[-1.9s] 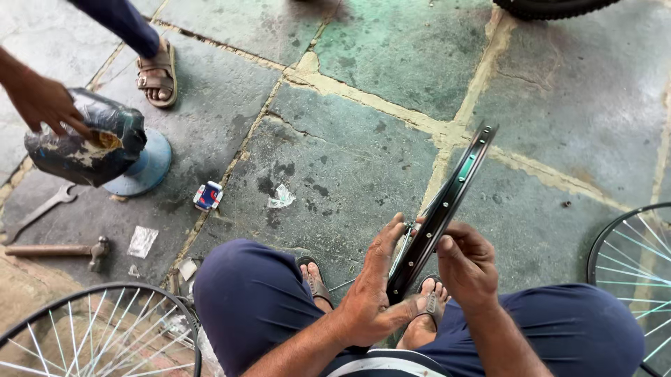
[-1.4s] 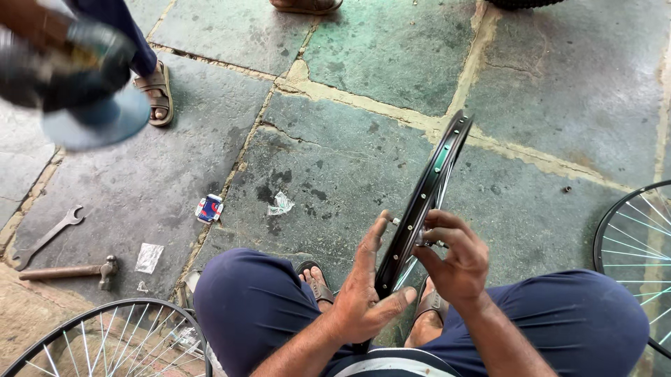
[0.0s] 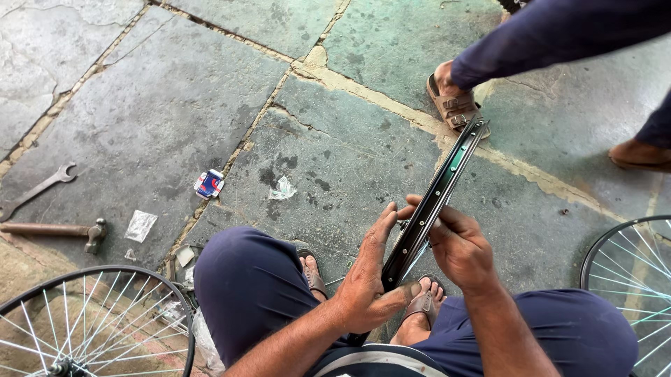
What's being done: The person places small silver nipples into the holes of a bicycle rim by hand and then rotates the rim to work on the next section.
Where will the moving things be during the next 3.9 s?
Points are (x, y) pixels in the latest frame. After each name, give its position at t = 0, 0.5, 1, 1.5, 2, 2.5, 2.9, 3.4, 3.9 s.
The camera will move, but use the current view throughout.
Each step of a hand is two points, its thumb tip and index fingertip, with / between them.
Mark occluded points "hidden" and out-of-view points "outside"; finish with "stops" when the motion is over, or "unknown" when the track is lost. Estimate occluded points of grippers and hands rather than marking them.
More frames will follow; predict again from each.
black bicycle rim with spokes and green label: (432, 212) (435, 211) (440, 205) (449, 202) (446, 200) (447, 200) (442, 211) stops
right hand: (435, 222)/(416, 203) (410, 218)/(433, 228) (444, 229)/(433, 212) (415, 225)/(444, 223) (416, 233)/(431, 217) (447, 236)/(435, 218) (415, 230)/(447, 230) (436, 253)/(424, 224) (431, 244)/(431, 231)

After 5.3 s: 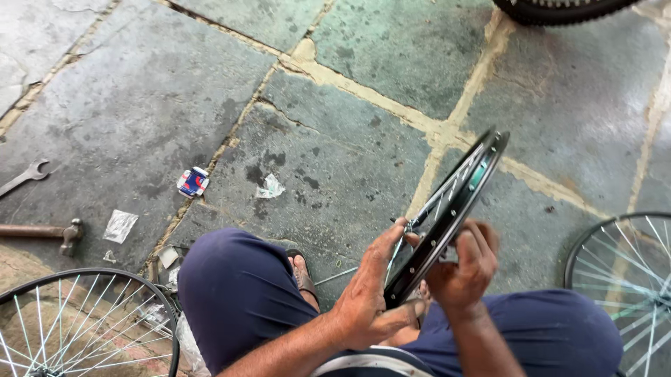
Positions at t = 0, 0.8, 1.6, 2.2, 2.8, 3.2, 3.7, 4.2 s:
black bicycle rim with spokes and green label: (445, 218) (446, 218) (446, 216) (417, 233) (425, 225) (410, 230) (415, 226) (429, 225)
left hand: (418, 309)/(393, 226) (418, 307)/(396, 225) (419, 307)/(396, 222) (443, 242)/(433, 166) (410, 285)/(404, 210) (398, 277)/(384, 206) (391, 289)/(386, 209) (397, 252)/(423, 189)
right hand: (412, 239)/(438, 237) (415, 238)/(441, 240) (410, 236)/(441, 241) (435, 245)/(425, 223) (436, 225)/(426, 213) (397, 256)/(413, 235) (432, 237)/(437, 229) (436, 256)/(442, 252)

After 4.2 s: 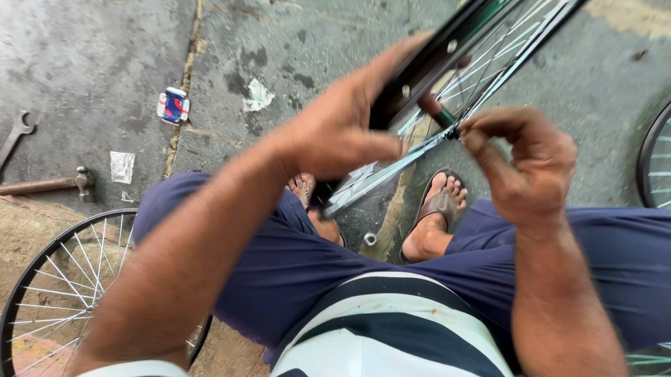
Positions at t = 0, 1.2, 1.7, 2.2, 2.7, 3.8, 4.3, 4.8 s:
black bicycle rim with spokes and green label: (446, 94) (444, 69) (439, 66) (440, 66) (438, 67) (439, 70) (442, 68) (442, 65)
left hand: (395, 151)/(431, 34) (391, 143)/(423, 35) (396, 132)/(421, 24) (395, 135)/(423, 33) (398, 134)/(420, 30) (396, 137)/(421, 33) (404, 134)/(427, 29) (411, 133)/(430, 25)
right hand: (461, 138)/(470, 130) (382, 212)/(398, 204) (378, 220)/(395, 209) (380, 223)/(394, 212) (377, 223)/(392, 214) (376, 221)/(391, 213) (370, 236)/(372, 234) (350, 262)/(351, 261)

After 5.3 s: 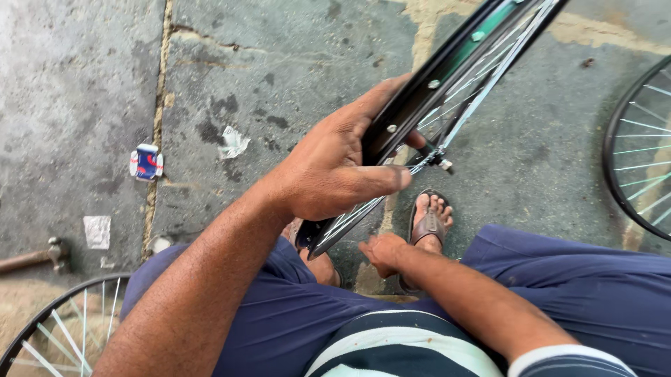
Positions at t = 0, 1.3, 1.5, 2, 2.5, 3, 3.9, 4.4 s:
black bicycle rim with spokes and green label: (435, 115) (492, 155) (491, 155) (491, 153) (485, 151) (478, 144) (479, 142) (484, 143)
left hand: (405, 180)/(418, 72) (447, 237)/(434, 140) (449, 235)/(430, 140) (452, 234)/(429, 141) (445, 232)/(422, 140) (448, 237)/(423, 129) (473, 283)/(410, 144) (467, 281)/(407, 146)
right hand: (382, 265)/(367, 248) (468, 172)/(485, 153) (463, 178)/(478, 156) (461, 180)/(475, 158) (459, 176)/(478, 153) (472, 151)/(448, 132) (438, 144)/(448, 123) (442, 185)/(465, 158)

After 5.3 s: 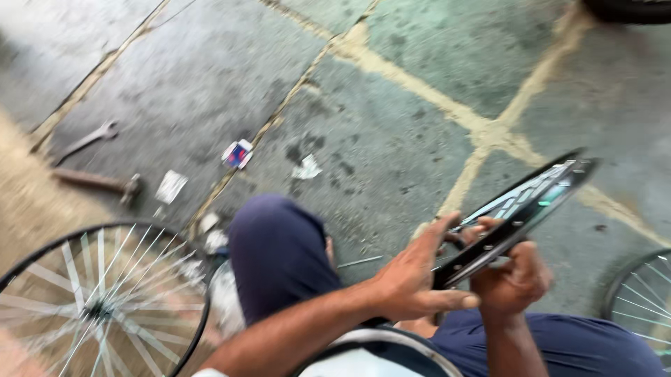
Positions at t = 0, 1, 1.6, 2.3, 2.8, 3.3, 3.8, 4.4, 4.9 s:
black bicycle rim with spokes and green label: (503, 222) (495, 216) (491, 215) (493, 215) (502, 212) (504, 210) (495, 216) (501, 211) (499, 210)
left hand: (471, 305)/(454, 210) (468, 290)/(442, 202) (482, 280)/(461, 190) (452, 284)/(453, 201) (449, 286)/(448, 197) (452, 287)/(448, 197) (466, 295)/(446, 205) stops
right hand: (471, 238)/(493, 249) (452, 221)/(467, 203) (481, 243)/(489, 223) (498, 234)/(484, 218) (465, 223)/(484, 237) (502, 255)/(473, 229) (458, 236)/(462, 208) (454, 231)/(490, 240) (491, 249)/(475, 223)

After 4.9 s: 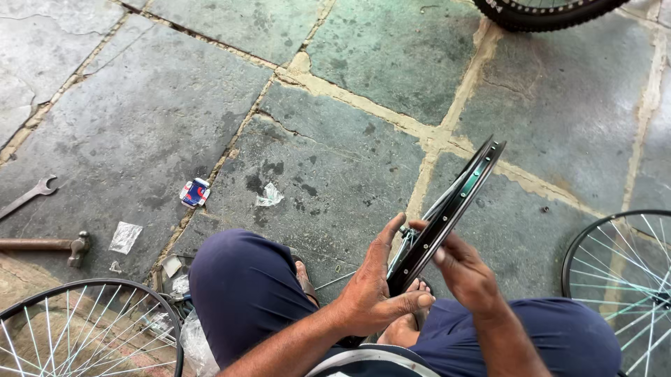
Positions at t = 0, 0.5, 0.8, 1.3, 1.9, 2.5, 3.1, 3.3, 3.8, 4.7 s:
black bicycle rim with spokes and green label: (442, 218) (426, 221) (430, 221) (436, 221) (446, 217) (448, 218) (445, 215) stops
small round silver spoke key: (445, 251) (446, 244) (434, 241) (439, 248) (444, 256) (444, 263) (445, 254) (445, 255) (447, 251) (448, 249)
right hand: (442, 254)/(425, 232) (439, 250)/(442, 239) (423, 254)/(435, 240) (430, 239)/(418, 227) (415, 248)/(432, 240) (412, 240)/(443, 251) (416, 253)/(424, 232) (414, 245)/(436, 240) (412, 259)/(416, 234) (420, 238)/(431, 227)

